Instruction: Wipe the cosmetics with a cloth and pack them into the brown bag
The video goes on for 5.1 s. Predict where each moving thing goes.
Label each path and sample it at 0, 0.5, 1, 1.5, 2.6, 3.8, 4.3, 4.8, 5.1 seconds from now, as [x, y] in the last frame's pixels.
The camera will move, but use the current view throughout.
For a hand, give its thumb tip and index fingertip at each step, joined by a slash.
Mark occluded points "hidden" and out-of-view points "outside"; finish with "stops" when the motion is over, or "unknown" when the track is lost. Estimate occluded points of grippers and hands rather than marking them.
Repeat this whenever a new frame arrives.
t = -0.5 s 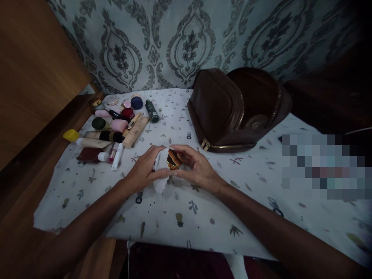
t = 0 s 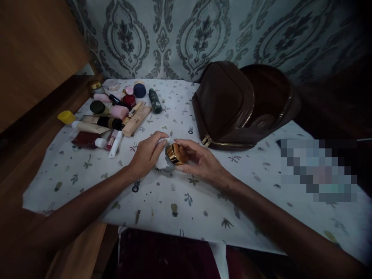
frosted glass jar with gold lid: [170, 154] [176, 152] [175, 157] [177, 153] [177, 153] [182, 149] [180, 146] [186, 143] [189, 141]
white wiping cloth: [162, 155] [169, 157] [162, 148] [169, 157] [166, 155] [173, 162] [173, 163] [177, 164] [179, 167]
left hand: [167, 140]/[169, 140] [182, 175]/[177, 141] [170, 141]/[172, 150] [182, 170]/[178, 141] [178, 166]/[180, 141] [172, 160]/[186, 149] [175, 160]/[188, 155] [174, 162]/[189, 157] [176, 163]/[189, 160]
right hand: [175, 168]/[173, 142] [180, 163]/[179, 144] [181, 162]/[179, 145] [181, 160]/[180, 142] [183, 158]/[178, 141] [180, 159]/[182, 142] [183, 155]/[183, 139] [191, 148]/[186, 140] [197, 142]/[190, 141]

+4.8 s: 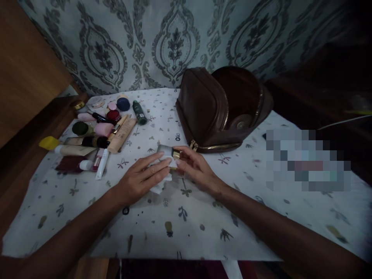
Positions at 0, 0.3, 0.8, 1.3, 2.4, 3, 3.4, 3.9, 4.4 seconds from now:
frosted glass jar with gold lid: [169, 154] [171, 152] [173, 154] [187, 159] [155, 178] [151, 185] [161, 165] [165, 163] [159, 173]
white wiping cloth: [162, 178] [165, 182] [168, 186] [168, 188] [145, 162] [143, 159] [148, 162] [145, 165] [148, 167]
left hand: [160, 176]/[172, 170] [161, 177]/[173, 173] [163, 183]/[174, 181] [162, 186]/[174, 171] [140, 162]/[155, 158] [142, 149]/[146, 159] [149, 158]/[153, 148] [145, 163]/[151, 161] [154, 166]/[160, 156]
right hand: [173, 160]/[170, 151] [178, 153]/[173, 152] [182, 150]/[179, 163] [188, 151]/[178, 170] [162, 191]/[156, 164] [160, 199]/[150, 175] [165, 176]/[165, 155] [173, 164]/[167, 153] [166, 185]/[163, 160]

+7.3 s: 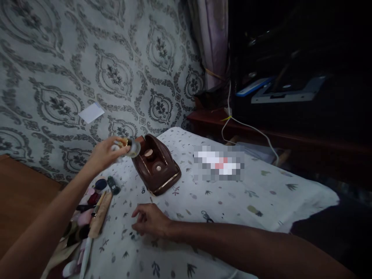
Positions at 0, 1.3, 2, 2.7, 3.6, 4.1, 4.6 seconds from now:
frosted glass jar with gold lid: [131, 147] [148, 150] [149, 154] [151, 157] [148, 155] [143, 157] hidden
white wiping cloth: [116, 148] hidden hidden hidden hidden [120, 169] [86, 236]
left hand: [129, 147]/[125, 145] [150, 157]/[150, 149] [150, 161]/[152, 152] [148, 161]/[154, 153] [155, 156]/[153, 151] [116, 157]/[118, 163] [89, 213]/[94, 214]

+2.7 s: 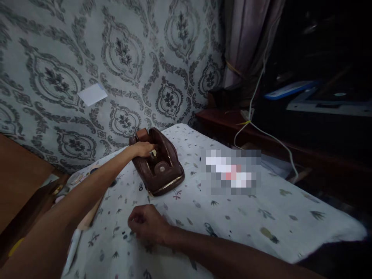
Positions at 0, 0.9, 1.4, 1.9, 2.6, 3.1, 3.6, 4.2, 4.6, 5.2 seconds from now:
frosted glass jar with gold lid: [57, 192] [57, 192] [57, 192] [57, 192] [55, 190] [50, 186] [88, 201] [127, 222] [126, 221] [126, 228]
white wiping cloth: hidden hidden [118, 164] [75, 230] [50, 203] [52, 195] [78, 214] [111, 244] [110, 234] [114, 217]
left hand: [150, 157]/[157, 148] [158, 152]/[156, 147] [115, 149]/[117, 155] [79, 206]/[86, 206] [58, 187]/[52, 189] [58, 183]/[51, 188] [91, 207]/[89, 199] [108, 248]/[113, 234] [105, 236]/[109, 229] [112, 212]/[118, 207]

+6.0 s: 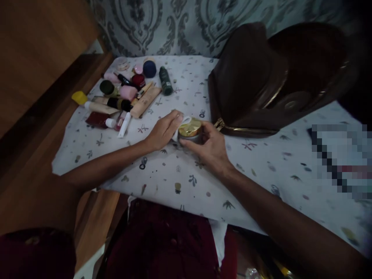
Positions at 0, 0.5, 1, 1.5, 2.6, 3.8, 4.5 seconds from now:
frosted glass jar with gold lid: [191, 131] [198, 126] [196, 127] [191, 127] [194, 127] [198, 133] [198, 132]
white wiping cloth: [180, 126] [181, 131] [189, 136] [191, 140] [174, 135] [189, 131] [184, 129]
left hand: [184, 116]/[183, 125] [189, 126]/[174, 132] [195, 139]/[181, 141] [195, 140]/[191, 135] [185, 118]/[185, 125] [188, 133]/[202, 121] [185, 127]/[192, 122]
right hand: [180, 140]/[190, 125] [187, 133]/[200, 122] [190, 135]/[199, 112] [191, 140]/[193, 116] [185, 138]/[196, 113] [189, 142]/[197, 123] [202, 143]/[203, 117]

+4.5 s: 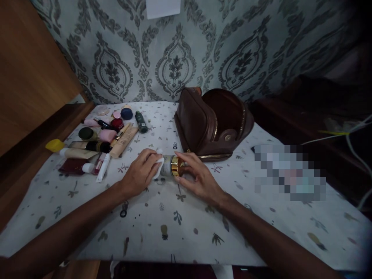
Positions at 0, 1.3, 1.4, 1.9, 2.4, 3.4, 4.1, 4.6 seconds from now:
white wiping cloth: [159, 165] [162, 164] [166, 166] [164, 163] [161, 169] [163, 171] [164, 163] [166, 163]
left hand: [159, 163]/[164, 158] [162, 167]/[166, 163] [165, 172]/[169, 167] [162, 168]/[167, 163] [161, 166]/[166, 164] [168, 156]/[163, 164] [172, 145]/[165, 155] [172, 150]/[166, 159]
right hand: [176, 176]/[172, 153] [177, 174]/[176, 156] [176, 174]/[177, 157] [177, 169]/[180, 162] [177, 178]/[174, 157] [169, 178]/[176, 161] [172, 180]/[173, 158] [175, 177]/[178, 161]

